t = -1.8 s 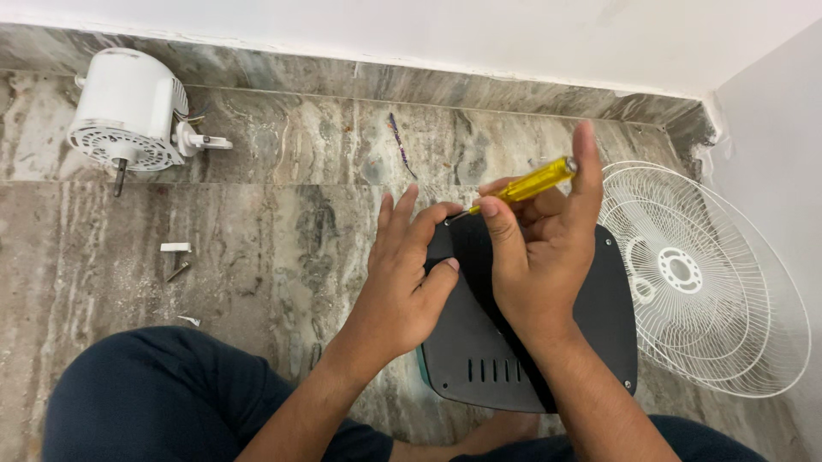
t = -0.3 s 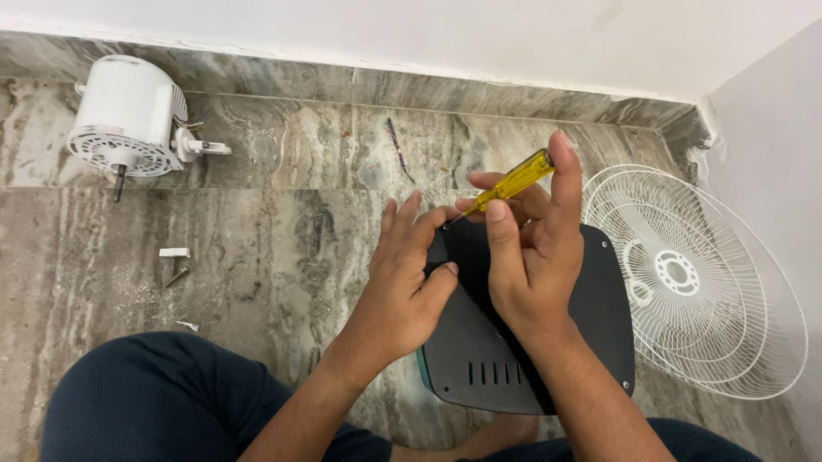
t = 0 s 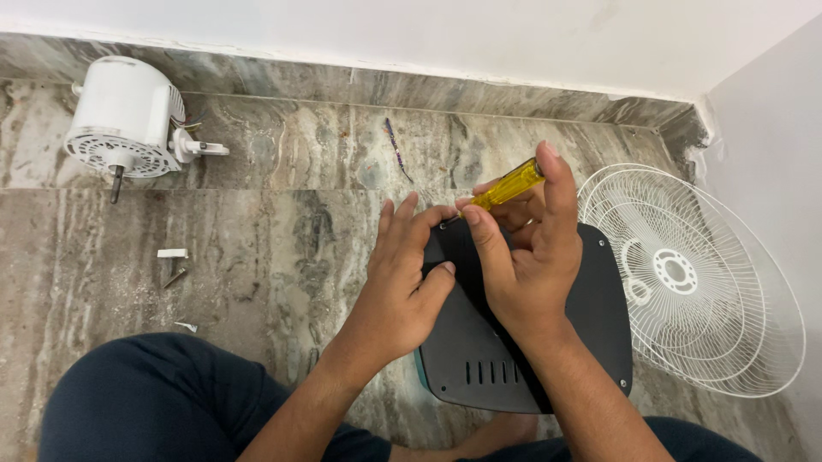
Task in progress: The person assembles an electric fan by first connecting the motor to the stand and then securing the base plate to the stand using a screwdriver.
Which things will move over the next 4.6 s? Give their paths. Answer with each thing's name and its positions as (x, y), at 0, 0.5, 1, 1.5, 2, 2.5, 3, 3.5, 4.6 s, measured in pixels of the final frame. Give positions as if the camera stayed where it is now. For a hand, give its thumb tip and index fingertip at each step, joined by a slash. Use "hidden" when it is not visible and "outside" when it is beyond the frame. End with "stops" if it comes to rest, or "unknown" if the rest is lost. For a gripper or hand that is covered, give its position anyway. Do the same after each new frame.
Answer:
yellow screwdriver: (502, 190) (501, 184) (498, 188) (495, 187) (496, 183) (502, 182) (494, 173) (468, 184) (489, 208)
black and teal fan base: (524, 314) (524, 314) (524, 313) (525, 315) (523, 309) (528, 307) (528, 296) (446, 272) (502, 277)
left hand: (447, 270)/(445, 211) (445, 270)/(446, 210) (445, 270)/(444, 210) (448, 270)/(440, 210) (445, 267)/(445, 209) (448, 265)/(449, 207) (450, 252)/(451, 203) (443, 262)/(434, 216) (422, 234)/(431, 215)
right hand: (477, 210)/(546, 146) (485, 205)/(558, 143) (475, 210)/(540, 151) (487, 206)/(545, 146) (474, 208)/(539, 148) (474, 211)/(542, 148) (475, 193)/(533, 133) (448, 201)/(486, 150) (469, 217)/(533, 187)

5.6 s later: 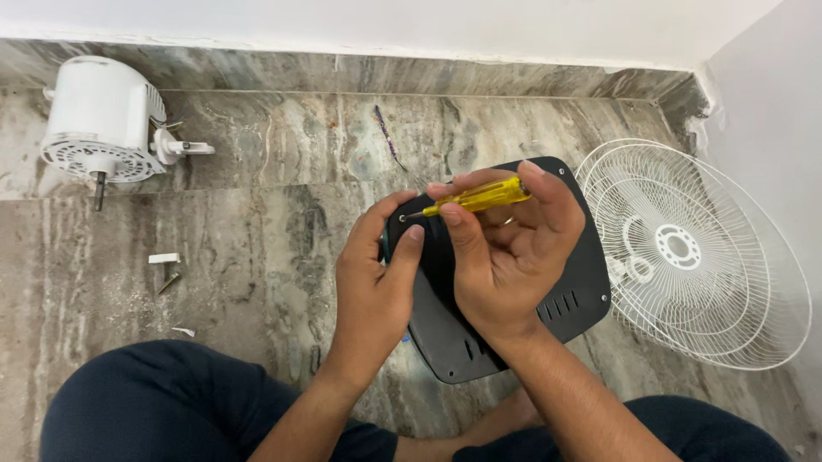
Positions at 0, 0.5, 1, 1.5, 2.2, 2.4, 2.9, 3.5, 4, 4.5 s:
yellow screwdriver: (477, 199) (465, 203) (464, 202) (453, 204) (457, 204) (460, 205) (450, 209) (454, 203) stops
right hand: (451, 213)/(522, 178) (454, 218)/(513, 180) (454, 220)/(509, 171) (440, 222)/(496, 171) (435, 229)/(501, 173) (438, 221)/(504, 174) (432, 229)/(490, 179) (429, 232)/(494, 173) (435, 220)/(512, 164) (421, 222)/(500, 169)

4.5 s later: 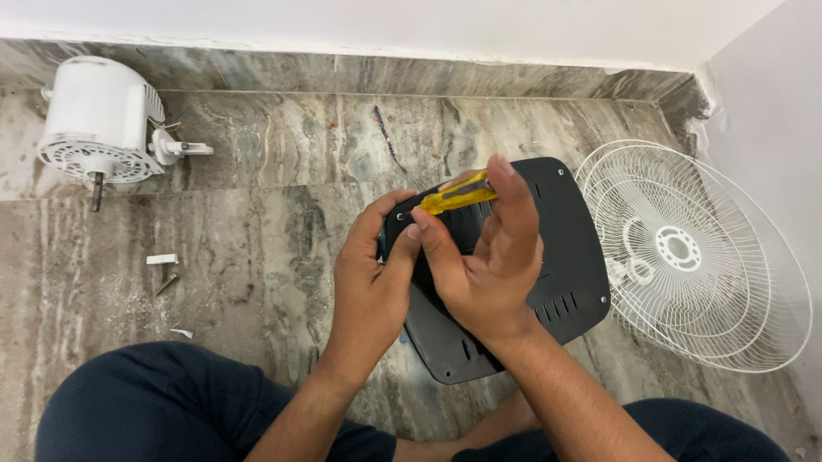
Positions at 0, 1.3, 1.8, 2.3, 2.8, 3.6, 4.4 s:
right hand: (419, 220)/(497, 165) (441, 210)/(511, 165) (440, 211)/(513, 161) (439, 212)/(509, 165) (436, 212)/(517, 155) (437, 214)/(502, 167) (443, 215)/(509, 166)

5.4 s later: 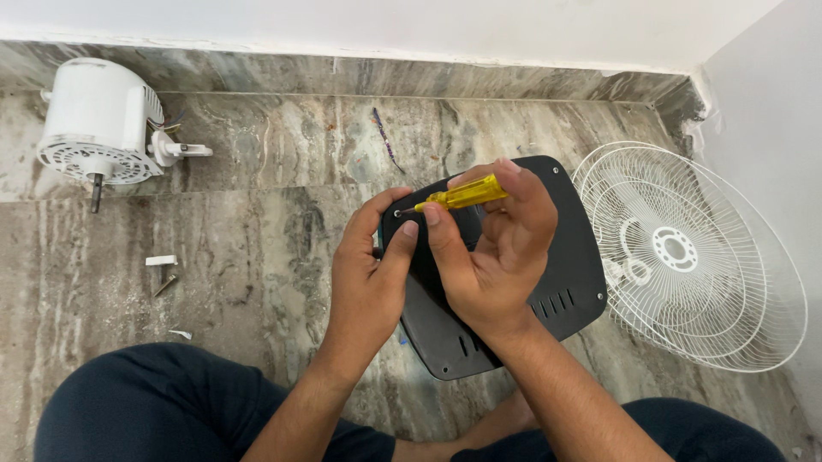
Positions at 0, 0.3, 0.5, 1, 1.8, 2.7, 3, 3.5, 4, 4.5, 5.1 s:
left hand: (410, 225)/(408, 192) (411, 226)/(410, 194) (411, 226)/(410, 193) (410, 228)/(407, 192) (409, 229)/(395, 212) (408, 229)/(392, 211) (406, 228)/(391, 210) (410, 229)/(394, 210) stops
right hand: (432, 211)/(503, 167) (436, 215)/(496, 168) (434, 212)/(503, 164) (441, 213)/(510, 162) (437, 213)/(502, 168) (434, 214)/(495, 173) (434, 219)/(484, 170) (448, 217)/(506, 176) (441, 210)/(513, 164) stops

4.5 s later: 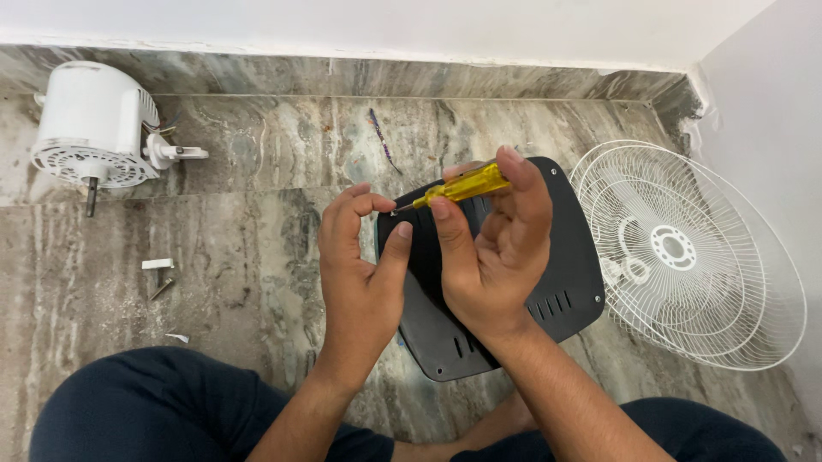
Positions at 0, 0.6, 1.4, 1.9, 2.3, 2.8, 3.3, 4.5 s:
yellow screwdriver: (459, 189) (457, 189) (455, 195) (461, 197) (463, 197) (460, 196) (460, 191) (465, 206)
right hand: (439, 208)/(504, 161) (437, 209)/(508, 155) (436, 218)/(506, 171) (443, 214)/(514, 169) (442, 213)/(514, 172) (440, 212)/(510, 163) (446, 208)/(521, 160) (451, 220)/(518, 171)

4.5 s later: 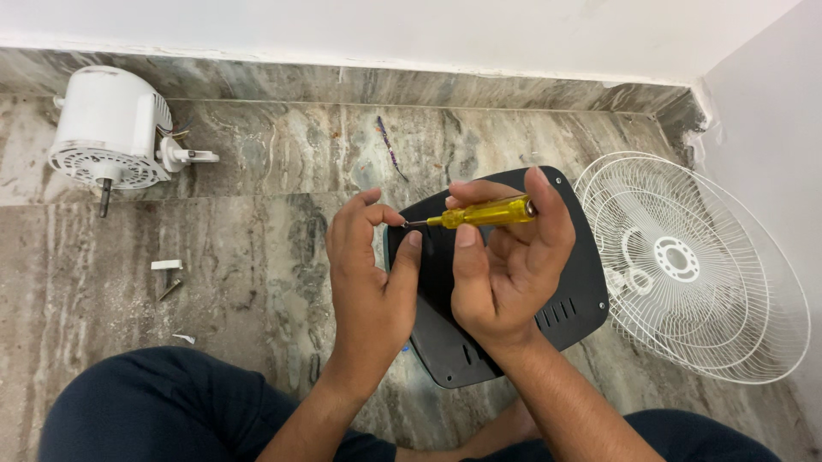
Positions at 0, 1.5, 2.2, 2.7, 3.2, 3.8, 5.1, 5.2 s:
yellow screwdriver: (478, 214) (478, 215) (478, 222) (482, 217) (482, 222) (490, 227) (494, 233) (502, 245)
black and teal fan base: (497, 276) (497, 277) (497, 277) (498, 276) (496, 275) (496, 278) (499, 301) (499, 308)
small silver screw: (405, 225) (405, 224) (404, 226) (405, 221) (404, 227) (408, 229) (417, 241) (420, 245)
left hand: (412, 239)/(397, 222) (414, 240)/(405, 219) (417, 240)/(404, 222) (415, 239)/(408, 213) (409, 232)/(407, 222) (411, 233)/(410, 224) (427, 243)/(412, 235) (430, 244)/(416, 236)
right hand: (464, 228)/(531, 182) (460, 225)/(545, 176) (449, 230)/(536, 177) (468, 222)/(541, 174) (470, 227)/(544, 177) (475, 230)/(548, 182) (504, 226)/(537, 153) (511, 238)/(538, 166)

